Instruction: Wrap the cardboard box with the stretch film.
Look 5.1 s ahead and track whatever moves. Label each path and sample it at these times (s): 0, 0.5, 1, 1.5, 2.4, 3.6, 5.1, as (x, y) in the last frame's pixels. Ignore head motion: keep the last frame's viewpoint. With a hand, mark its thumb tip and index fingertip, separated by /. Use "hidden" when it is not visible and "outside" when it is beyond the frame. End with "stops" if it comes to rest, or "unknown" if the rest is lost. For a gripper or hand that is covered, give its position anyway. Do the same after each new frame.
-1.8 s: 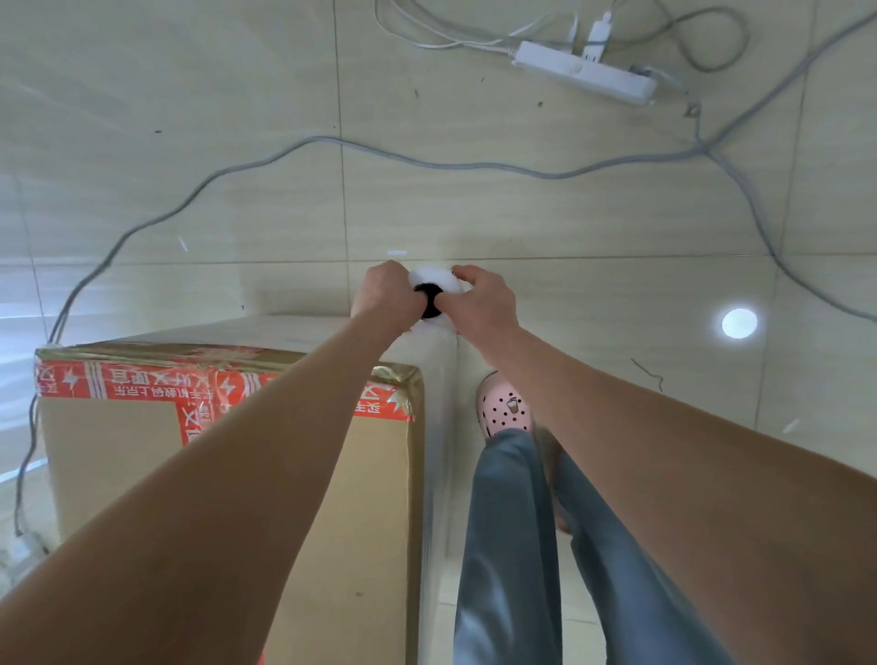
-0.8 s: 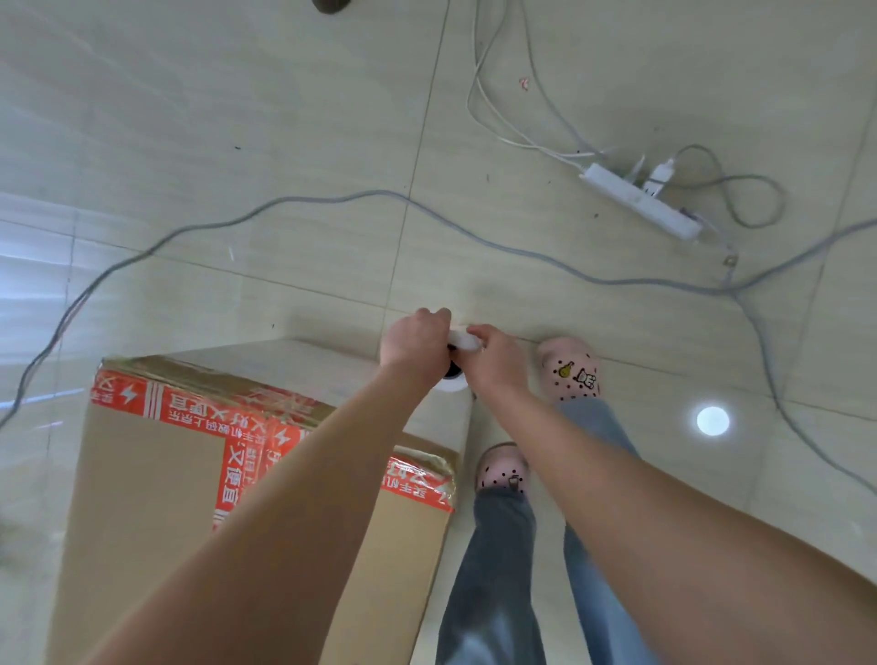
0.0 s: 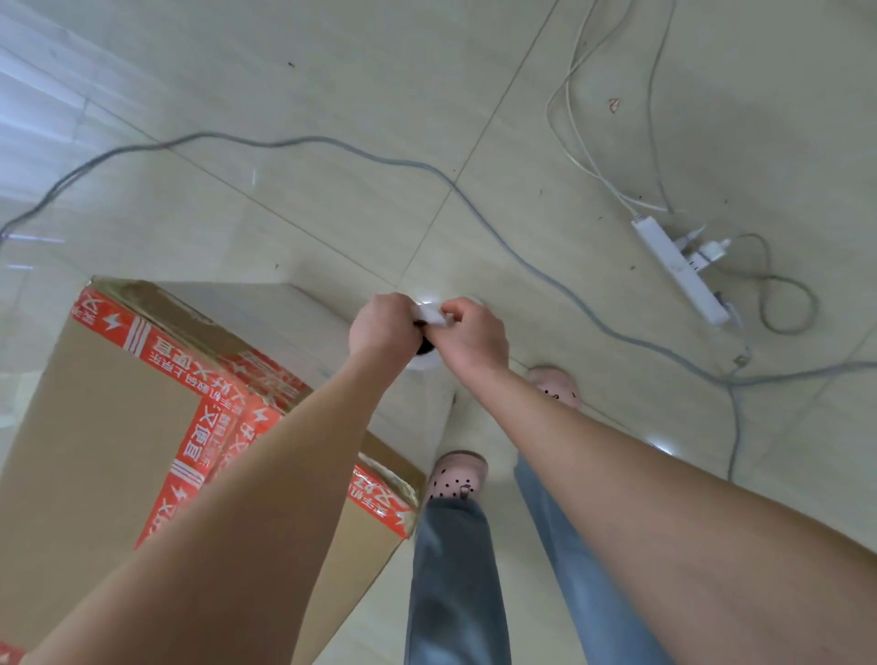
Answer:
roll of clear stretch film: (426, 335) (390, 297) (371, 287) (323, 238) (242, 215) (177, 197) (93, 248)
left hand: (405, 330)/(407, 325) (379, 293)/(378, 256) (354, 292)/(351, 291) (322, 248)/(314, 260) (247, 230)/(256, 246) (171, 204)/(172, 196) (89, 267)/(92, 269)
right hand: (429, 323)/(437, 306) (397, 295)/(398, 281) (369, 278)/(395, 257) (329, 236)/(340, 217) (242, 199)/(253, 193) (162, 181)/(183, 179) (77, 243)/(100, 224)

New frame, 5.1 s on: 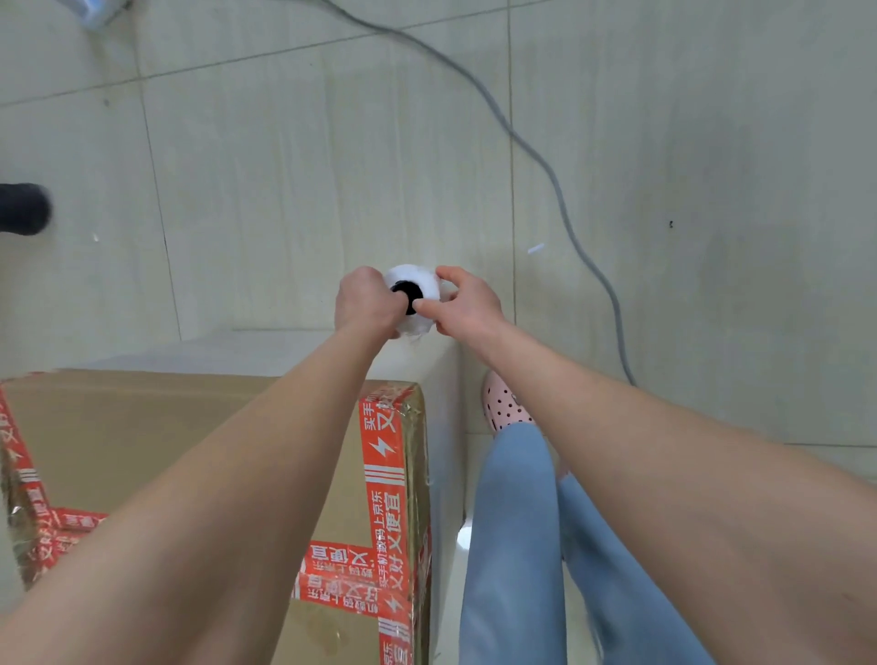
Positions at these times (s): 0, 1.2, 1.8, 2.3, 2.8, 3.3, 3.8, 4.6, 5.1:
roll of clear stretch film: (410, 296) (341, 260) (321, 235) (306, 215) (221, 213) (222, 211) (164, 228) (141, 239) (123, 250)
left hand: (388, 299)/(390, 306) (337, 263)/(321, 261) (299, 241)/(294, 246) (283, 212)/(283, 199) (221, 228)/(222, 235) (200, 214)/(206, 209) (159, 242)/(173, 255) (133, 253)/(119, 260) (106, 257)/(100, 254)
right hand: (411, 305)/(433, 271) (349, 245)/(348, 229) (313, 211)/(327, 198) (300, 202)/(299, 186) (224, 195)/(223, 182) (205, 196)/(210, 196) (156, 214)/(163, 202) (137, 226)/(140, 214) (120, 238)/(116, 234)

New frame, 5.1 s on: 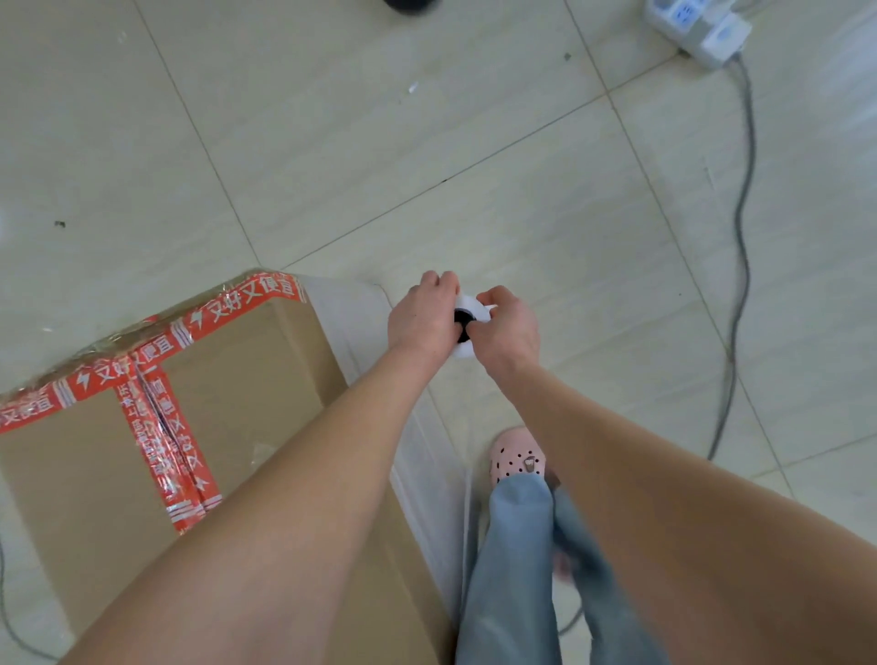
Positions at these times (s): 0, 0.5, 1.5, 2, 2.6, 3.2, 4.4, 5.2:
roll of clear stretch film: (465, 324) (426, 288) (365, 213) (335, 198) (302, 189) (280, 191) (245, 152) (192, 140)
left hand: (450, 312)/(447, 291) (407, 277)/(400, 274) (349, 215)/(340, 218) (330, 205)/(319, 169) (284, 187)/(288, 197) (261, 186)/(269, 193) (214, 138)/(217, 133) (175, 144)/(180, 141)
right hand: (477, 323)/(475, 301) (440, 279)/(447, 260) (374, 208)/(380, 188) (345, 193)/(345, 181) (300, 181)/(319, 169) (282, 175)/(290, 160) (246, 145)/(255, 133) (179, 127)/(190, 121)

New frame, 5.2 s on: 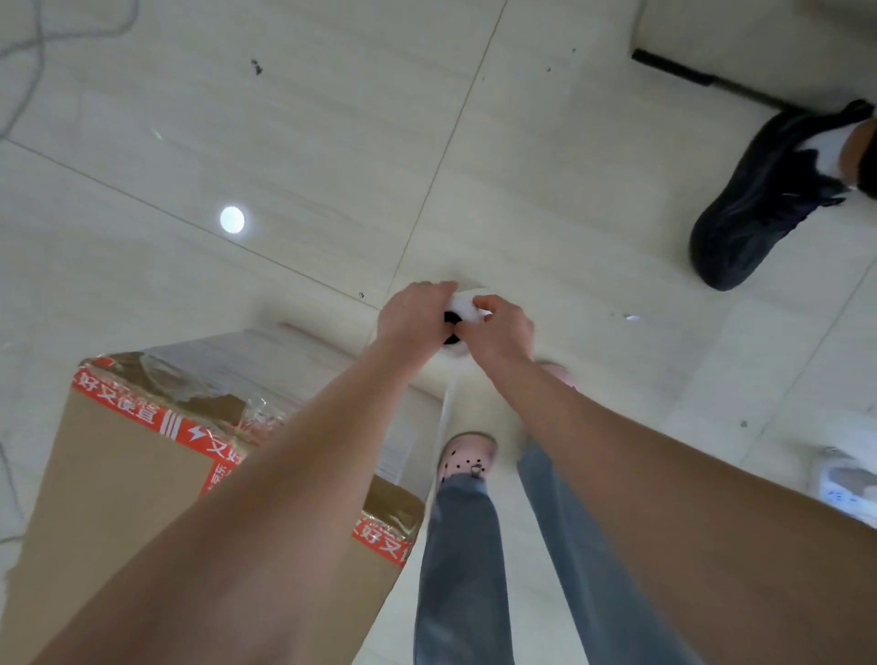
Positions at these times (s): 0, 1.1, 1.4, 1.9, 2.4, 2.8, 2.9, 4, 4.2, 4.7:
roll of clear stretch film: (456, 322) (393, 268) (345, 245) (330, 242) (253, 226) (263, 229) (261, 228) (171, 184) (139, 197) (85, 268)
left hand: (441, 312)/(445, 294) (368, 255)/(368, 249) (330, 245)/(324, 253) (309, 227)/(313, 220) (247, 231)/(234, 243) (252, 230)/(244, 212) (242, 220)/(241, 214) (165, 196)/(172, 199) (127, 211)/(134, 212) (70, 276)/(87, 284)
right hand: (460, 323)/(470, 296) (395, 257)/(388, 237) (345, 241)/(356, 211) (327, 230)/(321, 208) (258, 217)/(264, 194) (259, 216)/(257, 225) (260, 213)/(259, 221) (178, 173)/(148, 150) (129, 180)/(133, 175) (66, 265)/(93, 251)

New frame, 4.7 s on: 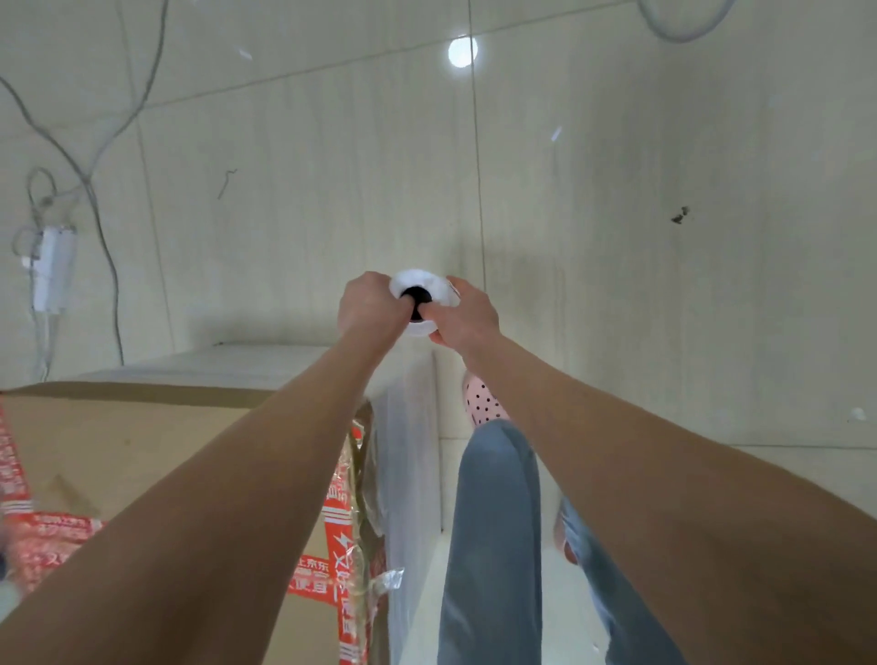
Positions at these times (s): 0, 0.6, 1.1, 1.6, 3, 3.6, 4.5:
roll of clear stretch film: (418, 302) (367, 290) (364, 273) (350, 255) (254, 192) (191, 224) (123, 244)
left hand: (403, 295)/(401, 304) (354, 293)/(346, 305) (343, 264)/(337, 260) (338, 255)/(326, 241) (245, 203)/(247, 202) (190, 234)/(196, 252) (121, 245)/(140, 275)
right hand: (416, 307)/(435, 281) (374, 287)/(395, 265) (365, 269)/(387, 247) (345, 249)/(357, 225) (254, 182)/(248, 178) (175, 210)/(184, 199) (106, 226)/(121, 215)

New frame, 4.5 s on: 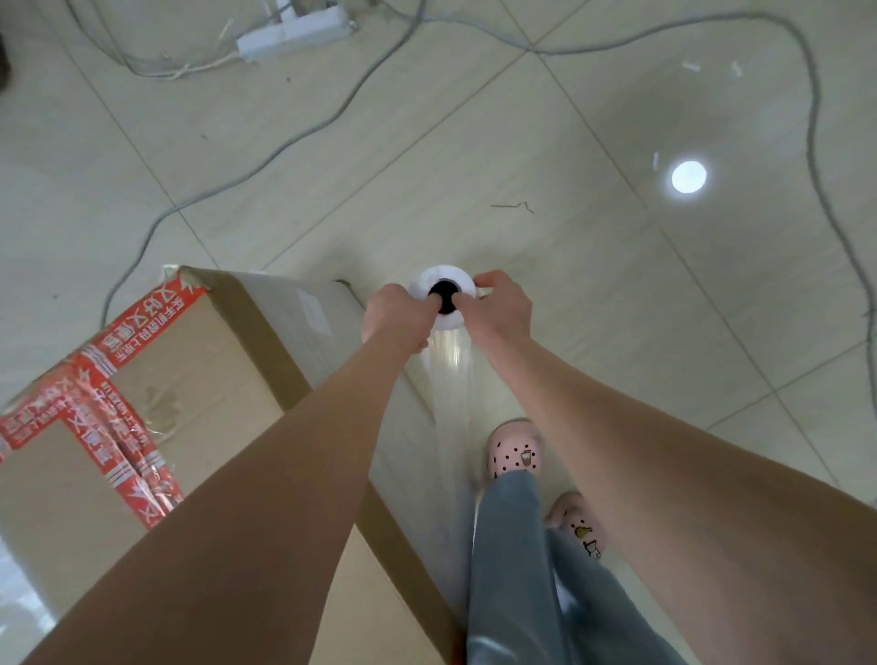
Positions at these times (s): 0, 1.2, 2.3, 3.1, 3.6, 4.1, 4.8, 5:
roll of clear stretch film: (444, 296) (362, 238) (293, 207) (245, 204) (209, 221) (199, 237) (140, 222) (135, 211)
left hand: (440, 289)/(418, 315) (356, 242)/(344, 242) (278, 206)/(268, 189) (229, 208)/(232, 215) (197, 233)/(196, 237) (182, 237)/(176, 210) (142, 231)/(151, 251) (131, 223)/(121, 211)
right hand: (461, 291)/(473, 278) (367, 231)/(380, 214) (292, 192)/(287, 184) (248, 197)/(246, 194) (207, 211)/(201, 208) (174, 231)/(196, 212) (130, 205)/(145, 202) (128, 208)/(120, 197)

